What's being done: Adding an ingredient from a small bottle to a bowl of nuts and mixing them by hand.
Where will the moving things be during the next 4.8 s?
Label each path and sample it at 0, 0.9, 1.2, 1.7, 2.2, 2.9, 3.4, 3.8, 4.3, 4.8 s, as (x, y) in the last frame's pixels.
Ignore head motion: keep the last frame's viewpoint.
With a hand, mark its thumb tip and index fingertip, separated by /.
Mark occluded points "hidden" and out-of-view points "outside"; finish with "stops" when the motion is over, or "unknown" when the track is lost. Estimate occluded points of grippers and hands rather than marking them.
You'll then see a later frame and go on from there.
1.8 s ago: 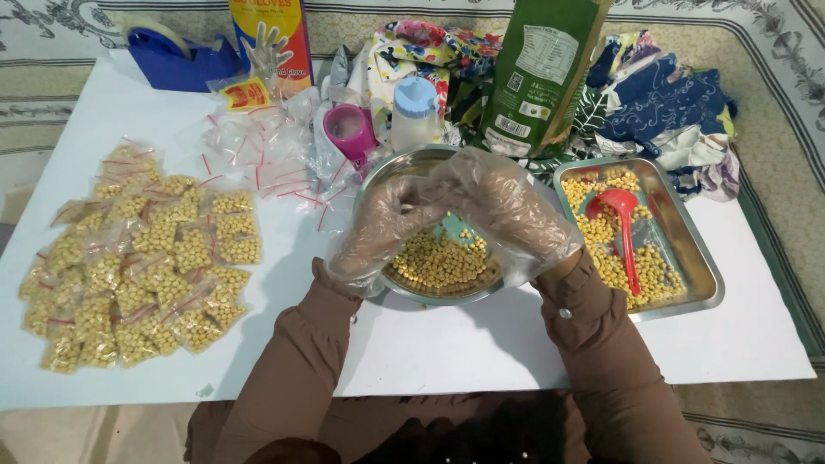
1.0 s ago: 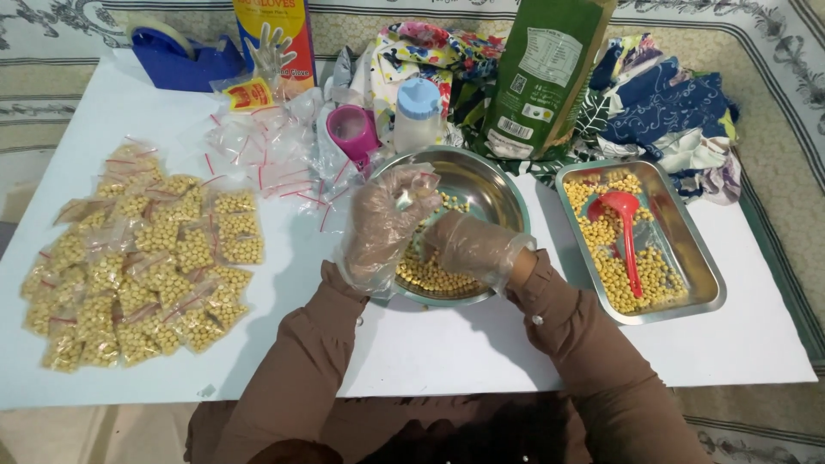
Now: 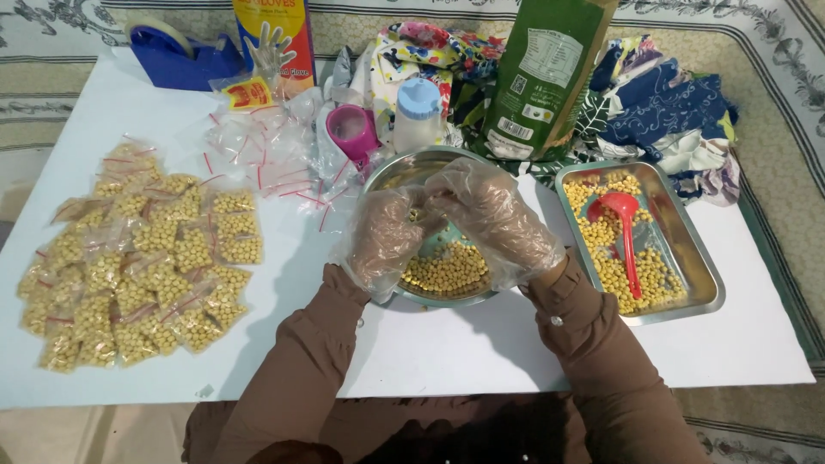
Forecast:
small clear zip bag with yellow beans: (418, 213) (401, 200) (408, 204) (420, 209) (418, 211) (419, 212) (412, 202) (414, 202) (421, 208) (421, 212)
left hand: (442, 207)/(446, 196) (436, 191)/(421, 176) (441, 194)/(431, 184) (438, 191)/(439, 192) (459, 205)/(443, 197) (449, 203)/(439, 196) (451, 192)/(434, 181) (444, 198)/(435, 185) (444, 193)/(441, 190) (450, 204)/(443, 198)
right hand: (432, 197)/(424, 185) (424, 278)/(411, 255) (445, 244)/(444, 241) (439, 192)/(430, 183) (428, 204)/(419, 190) (439, 190)/(423, 181) (442, 256)/(451, 243) (449, 253)/(458, 238) (454, 193)/(444, 183) (440, 197)/(426, 189)

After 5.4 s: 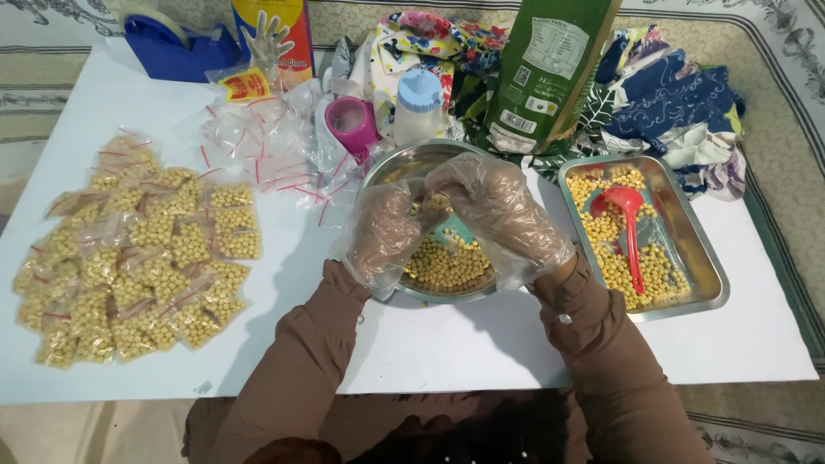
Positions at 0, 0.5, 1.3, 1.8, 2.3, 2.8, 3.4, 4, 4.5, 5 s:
small clear zip bag with yellow beans: (427, 205) (431, 204) (437, 202) (441, 197) (437, 194) (439, 198) (440, 208) (440, 210) stops
left hand: (455, 209)/(445, 201) (453, 214)/(442, 201) (460, 200)/(447, 199) (451, 212)/(455, 197) (453, 194)/(445, 191) (447, 197)/(442, 194) (442, 198)/(432, 198) stops
right hand: (446, 185)/(424, 186) (454, 178)/(437, 183) (457, 175)/(438, 174) (461, 186)/(449, 183) (448, 195)/(449, 179) (440, 201)/(440, 186) (441, 202)/(438, 194) (445, 202)/(442, 195) (443, 204)/(438, 198) (445, 205)/(446, 201)

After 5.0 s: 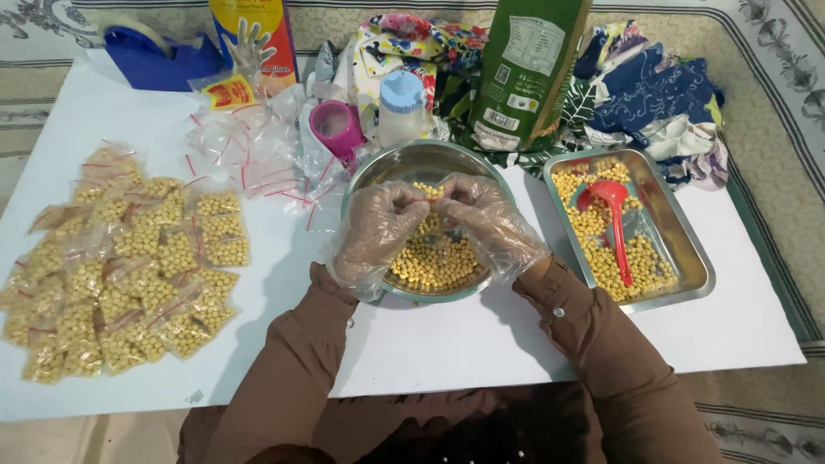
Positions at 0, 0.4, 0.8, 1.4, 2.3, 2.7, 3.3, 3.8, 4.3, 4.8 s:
left hand: (428, 204)/(422, 203) (425, 203)/(422, 199) (429, 202)/(424, 194) (426, 198)/(421, 193) (424, 196)/(423, 200) (432, 190)/(431, 192) (429, 201)/(427, 194) (430, 198)/(426, 196) (424, 188)/(423, 192) (418, 197)/(411, 190)
right hand: (430, 206)/(430, 201) (429, 202)/(426, 201) (424, 196)/(419, 199) (423, 198)/(422, 204) (428, 195)/(428, 209) (425, 199)/(425, 195) (417, 200)/(419, 199) (433, 183)/(429, 197) (435, 189)/(436, 193) (423, 196)/(416, 192)

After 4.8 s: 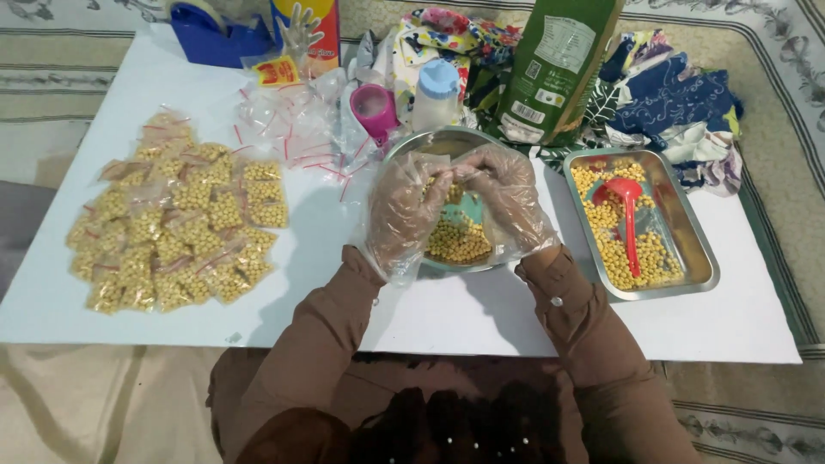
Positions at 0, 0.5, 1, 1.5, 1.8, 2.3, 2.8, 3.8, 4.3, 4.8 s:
small clear zip bag with yellow beans: (445, 184) (348, 229) (290, 241) (120, 218) hidden hidden hidden hidden hidden hidden
small clear zip bag with red seal line: hidden hidden hidden hidden hidden hidden hidden (400, 137) (456, 165) (454, 174)
left hand: (453, 168)/(446, 161) (336, 213)/(331, 216) (269, 240)/(265, 244) (71, 205)/(75, 192) (82, 211)/(75, 189) (164, 183)/(159, 170) (222, 129)/(219, 123) (402, 153)/(391, 115) (463, 159)/(448, 157) (474, 169)/(445, 136)
right hand: (454, 171)/(447, 168) (350, 205)/(351, 197) (290, 221)/(283, 224) (137, 213)/(145, 212) (149, 209)/(162, 211) (191, 156)/(203, 163) (305, 160)/(309, 152) (395, 130)/(397, 135) (452, 168)/(454, 178) (448, 183)/(446, 183)

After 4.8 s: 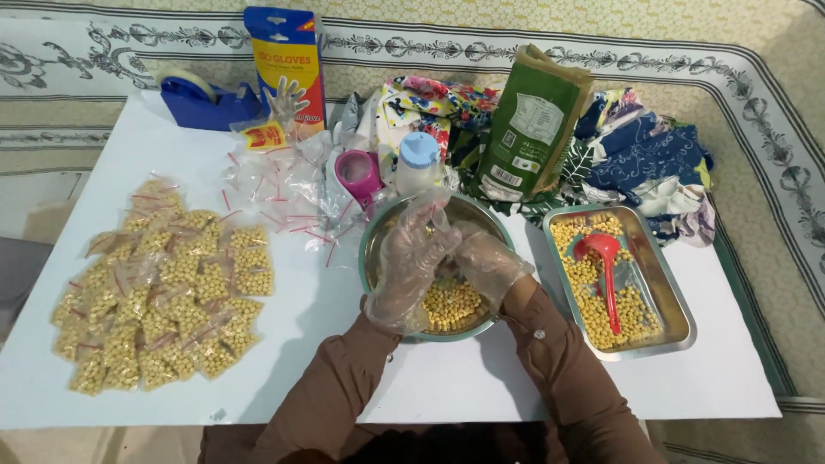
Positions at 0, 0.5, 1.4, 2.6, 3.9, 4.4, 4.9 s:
small clear zip bag with red seal line: (442, 232) (415, 229) (420, 234) (434, 232) (435, 234) (433, 232) (408, 234)
left hand: (460, 234)/(432, 200) (431, 209)/(412, 180) (453, 223)/(429, 207) (438, 253)/(433, 209) (440, 250)/(437, 213) (438, 241)/(434, 209) (440, 225)/(418, 198)
right hand: (437, 239)/(435, 236) (422, 265)/(418, 266) (445, 249)/(443, 239) (424, 240)/(424, 233) (435, 234)/(436, 225) (433, 225)/(433, 218) (443, 314)/(455, 287)

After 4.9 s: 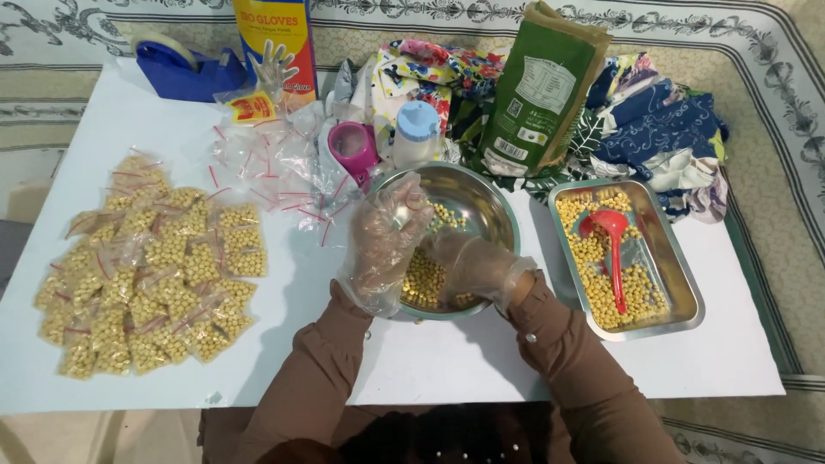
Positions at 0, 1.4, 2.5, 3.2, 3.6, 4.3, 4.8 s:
small clear zip bag with red seal line: (404, 217) (434, 230) (433, 232) (432, 229) (415, 228) (406, 221) (419, 230)
left hand: (438, 207)/(414, 179) (445, 232)/(431, 212) (445, 224)/(436, 189) (441, 239)/(447, 185) (446, 224)/(432, 189) (434, 214)/(411, 177) (439, 229)/(432, 188)
right hand: (441, 298)/(453, 271) (452, 225)/(441, 209) (452, 216)/(425, 202) (437, 216)/(436, 200) (458, 237)/(451, 217) (426, 286)/(422, 269) (446, 259)/(444, 250)

